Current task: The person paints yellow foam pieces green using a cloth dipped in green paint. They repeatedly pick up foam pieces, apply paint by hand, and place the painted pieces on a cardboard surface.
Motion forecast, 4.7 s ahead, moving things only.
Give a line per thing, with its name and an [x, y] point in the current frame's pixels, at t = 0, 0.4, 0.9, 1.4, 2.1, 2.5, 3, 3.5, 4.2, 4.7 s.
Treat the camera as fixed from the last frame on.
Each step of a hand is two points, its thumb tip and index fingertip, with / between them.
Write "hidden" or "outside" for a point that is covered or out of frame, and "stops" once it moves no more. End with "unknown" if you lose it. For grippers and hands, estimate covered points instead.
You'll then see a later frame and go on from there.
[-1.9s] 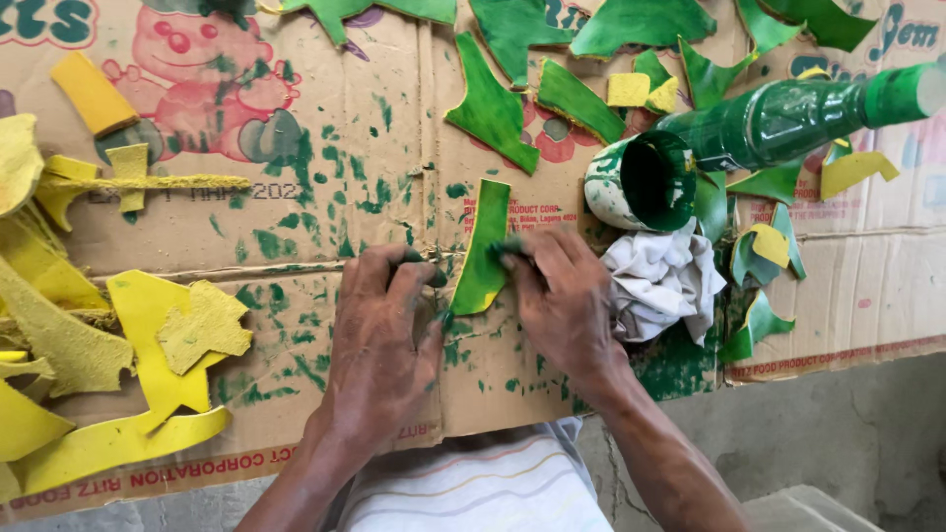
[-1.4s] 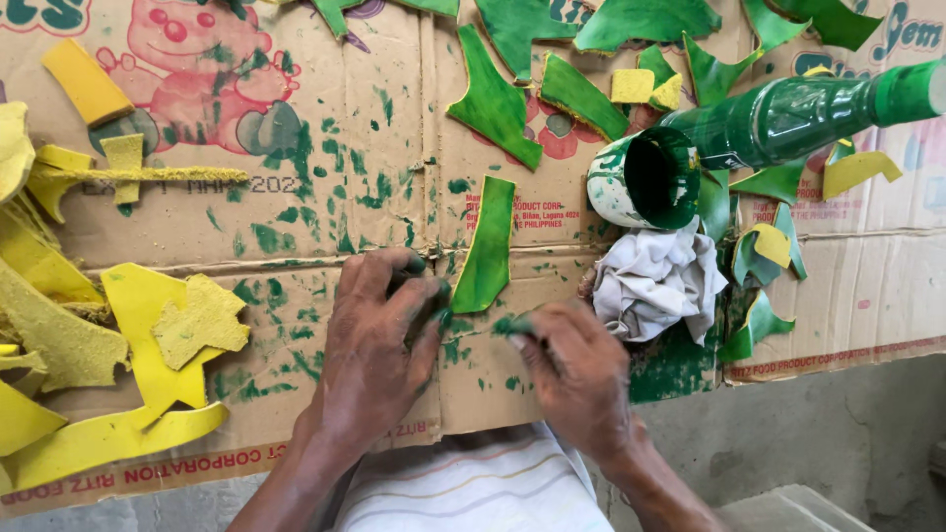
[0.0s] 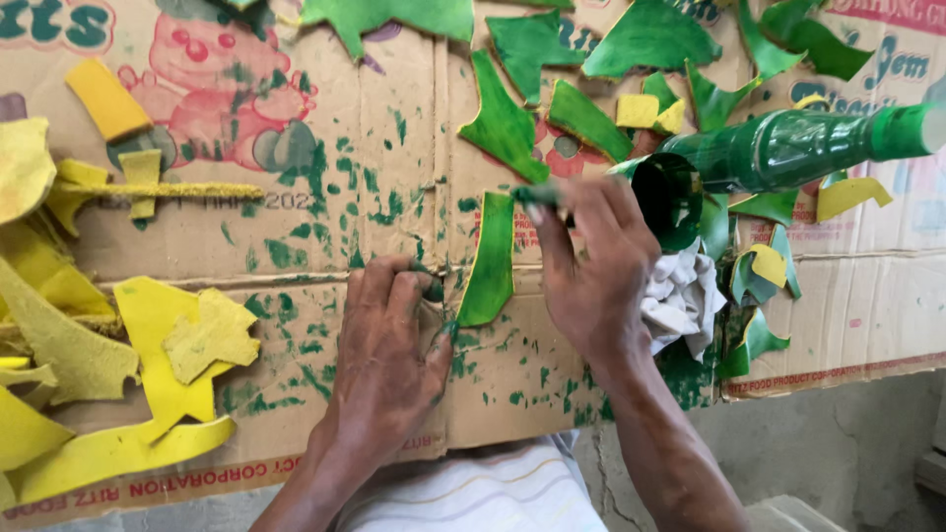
green-painted foam strip: [491, 262] [491, 262] [481, 254] [489, 245] [396, 111] [414, 99] [370, 215] [381, 110] [366, 74] [366, 74]
jagged notched foam piece: [171, 352] [171, 352] [171, 352] [171, 352] [171, 352] [171, 352] [171, 352] [171, 352] [198, 338] [247, 341]
small green paint-soaked cloth: [531, 195] [494, 258] [521, 220] [523, 212] [571, 285] [554, 293] [554, 297] [544, 308] [470, 360] [435, 384]
left hand: [441, 341]/[427, 281] [442, 343]/[425, 278] [503, 320]/[446, 231] [490, 307]/[460, 219] [329, 177]/[349, 37] [364, 150]/[385, 30] [293, 240]/[383, 146] [340, 139]/[350, 51] [197, 358]/[28, 325] [160, 335]/[97, 280]
right hand: [533, 214]/[537, 200] [505, 261]/[498, 243] [526, 230]/[538, 216] [526, 224]/[536, 207] [568, 295]/[590, 278] [557, 306]/[577, 290] [557, 307]/[580, 293] [546, 318]/[570, 304] [479, 368]/[499, 350] [446, 392]/[465, 370]

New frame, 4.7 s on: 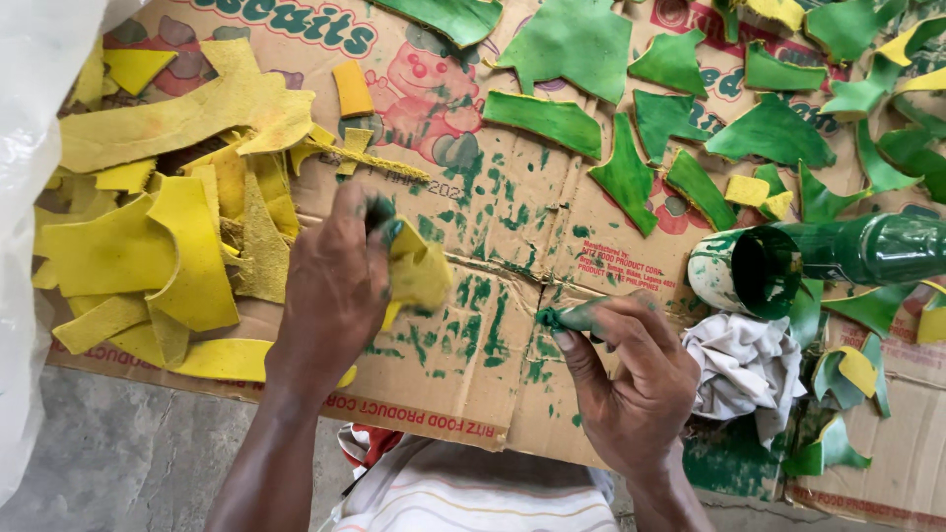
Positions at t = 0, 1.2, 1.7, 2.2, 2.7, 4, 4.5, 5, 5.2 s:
jagged notched foam piece: [411, 272] [524, 229] [525, 227] [533, 294] [548, 305] [544, 286] [537, 319] [564, 299] [554, 299]
small green paint-soaked cloth: [553, 319] [634, 265] [617, 271] [626, 290] [620, 301] [610, 293] [638, 288] [653, 295] [648, 281]
left hand: [379, 234]/[368, 185] [538, 342]/[577, 287] [552, 312]/[558, 236] [564, 306]/[560, 235] [591, 250]/[582, 165] [527, 342]/[540, 273] [546, 390]/[572, 341] [559, 338]/[554, 284] [543, 344]/[579, 310]
right hand: [559, 330]/[580, 312] [637, 275]/[648, 256] [622, 276]/[626, 263] [634, 298]/[633, 283] [627, 311]/[630, 296] [616, 299]/[617, 286] [665, 298]/[649, 278] [665, 301]/[667, 284] [660, 287]/[663, 274]

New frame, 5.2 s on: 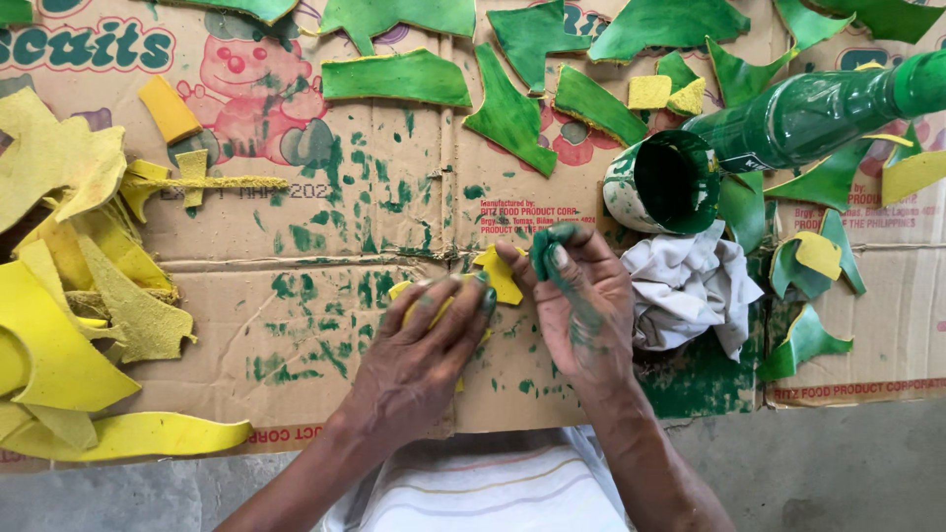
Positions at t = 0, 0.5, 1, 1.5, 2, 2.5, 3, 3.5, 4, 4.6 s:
jagged notched foam piece: [463, 290] [451, 276] [472, 313] [471, 309] [474, 303] [468, 296] [475, 310] [463, 288] [470, 286] [475, 288]
small green paint-soaked cloth: [547, 251] [570, 247] [533, 328] [518, 328] [527, 323] [523, 239] [533, 246] [670, 194] [672, 185] [674, 175]
left hand: [459, 345]/[486, 299] [514, 342]/[518, 254] [495, 285]/[502, 211] [498, 256]/[482, 220] [463, 234]/[491, 202] [479, 388]/[513, 353] [481, 325]/[454, 263] [439, 299]/[458, 228] [439, 305]/[466, 235] [448, 306]/[453, 256]
right hand: [560, 257]/[562, 238] [591, 260]/[587, 233] [549, 335]/[541, 320] [529, 328]/[521, 315] [538, 331]/[531, 316] [535, 240]/[534, 226] [545, 248]/[546, 231] [673, 212]/[693, 193] [668, 180]/[659, 162] [670, 199]/[679, 179]

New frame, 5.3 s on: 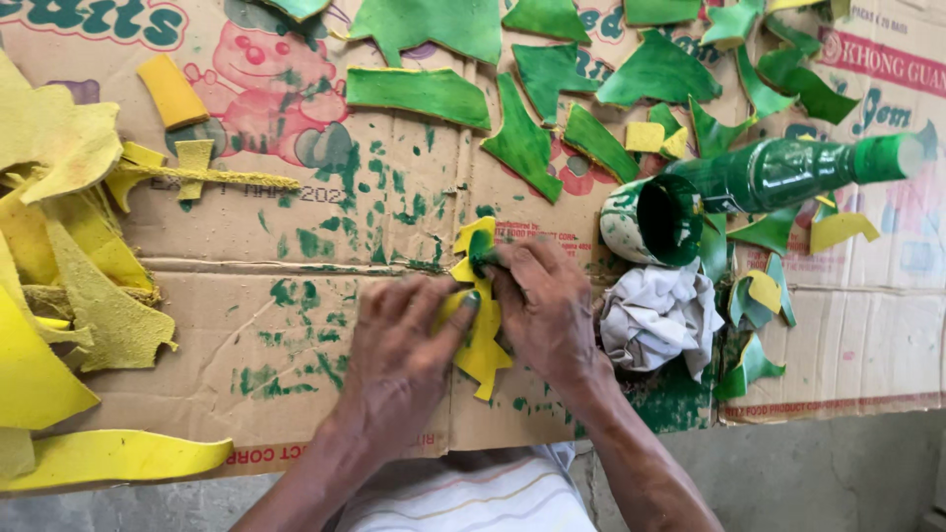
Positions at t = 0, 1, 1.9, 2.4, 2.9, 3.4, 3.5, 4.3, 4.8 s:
jagged notched foam piece: [477, 312] [479, 305] [480, 302] [478, 301] [479, 308] [484, 316] [484, 316] [489, 329] [499, 325]
small green paint-soaked cloth: [482, 253] [475, 240] [534, 243] [482, 214] [471, 269] [482, 285] [482, 285] [491, 308] [500, 310]
left hand: [438, 336]/[466, 295] [459, 366]/[471, 312] [461, 368]/[477, 315] [461, 367]/[475, 316] [466, 368]/[478, 318] [434, 318]/[477, 230] [432, 322]/[475, 231] [513, 258]/[561, 218] [491, 298]/[551, 260]
right hand: [493, 259]/[493, 242] [483, 245]/[485, 231] [536, 259]/[540, 244] [489, 216]/[495, 200] [497, 281]/[479, 262] [503, 300]/[490, 279] [503, 303]/[491, 281] [519, 340]/[497, 312] [533, 330]/[521, 312]

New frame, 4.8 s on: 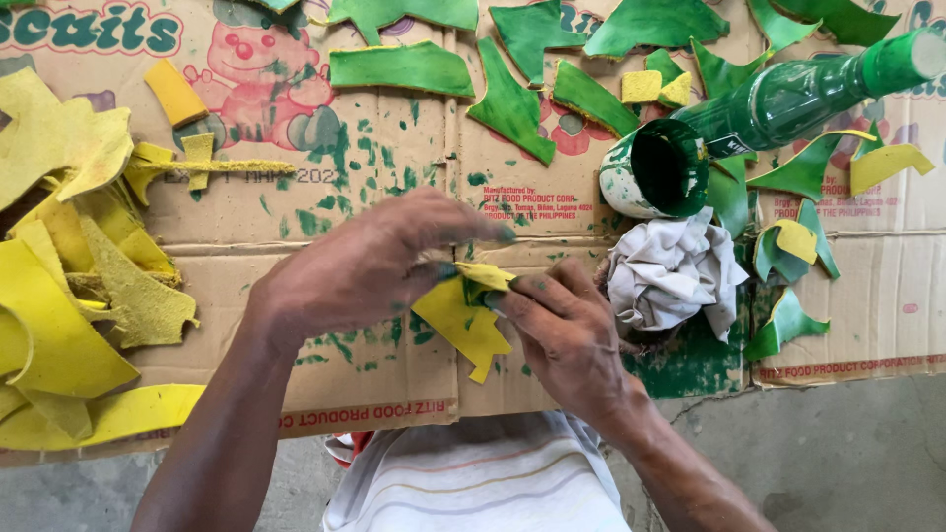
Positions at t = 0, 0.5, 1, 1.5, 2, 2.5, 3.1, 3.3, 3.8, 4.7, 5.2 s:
jagged notched foam piece: [466, 306] [461, 304] [451, 280] [445, 278] [451, 293] [480, 278] [470, 252] [468, 255] [449, 253] [463, 256] [462, 254]
small green paint-soaked cloth: [477, 293] [507, 307] [474, 292] [465, 292] [489, 279] [520, 311] [491, 245] [489, 247] [460, 245] [458, 304] [466, 256]
left hand: [457, 279]/[517, 238] [447, 249]/[512, 226] [391, 234]/[454, 208] [412, 310]/[425, 192] [427, 327]/[403, 190] [463, 308]/[454, 209] [394, 261]/[412, 219] [396, 275]/[405, 225] [453, 329]/[384, 223] [444, 331]/[382, 226] [428, 324]/[385, 227]
right hand: [514, 313]/[497, 294] [530, 322]/[523, 304] [490, 302]/[484, 290] [478, 297]/[475, 281] [501, 290]/[499, 274] [530, 325]/[535, 305] [498, 255]/[501, 238] [497, 257]/[502, 240] [471, 250]/[472, 237] [470, 314]/[462, 293] [480, 287]/[475, 268]

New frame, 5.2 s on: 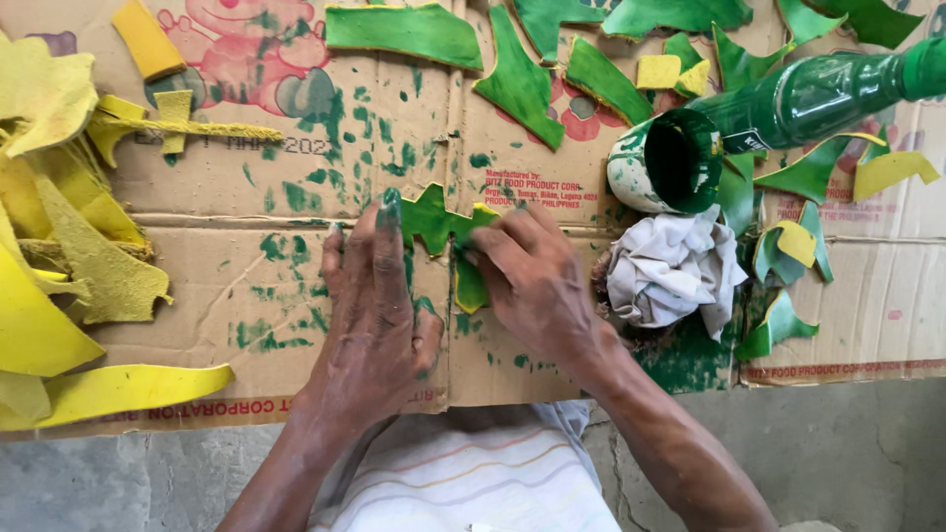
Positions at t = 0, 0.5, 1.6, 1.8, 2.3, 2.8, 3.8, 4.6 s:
jagged notched foam piece: [463, 239] [474, 243] [475, 238] [474, 236] [481, 237] [484, 237] [464, 240] [462, 240]
small green paint-soaked cloth: [466, 241] [478, 304] [525, 248] [496, 268] [492, 271] [565, 230] [481, 213] [488, 248]
left hand: [422, 314]/[379, 209] [424, 313]/[385, 208] [449, 321]/[387, 193] [453, 323]/[387, 192] [455, 322]/[391, 193] [453, 322]/[389, 190] [449, 326]/[387, 197] [450, 325]/[384, 201]
right hand: [480, 275]/[475, 254] [490, 306]/[481, 284] [514, 267]/[513, 250] [509, 266]/[514, 251] [510, 266]/[522, 256] [560, 237]/[580, 238] [493, 243]/[498, 232] [494, 251]/[498, 229]

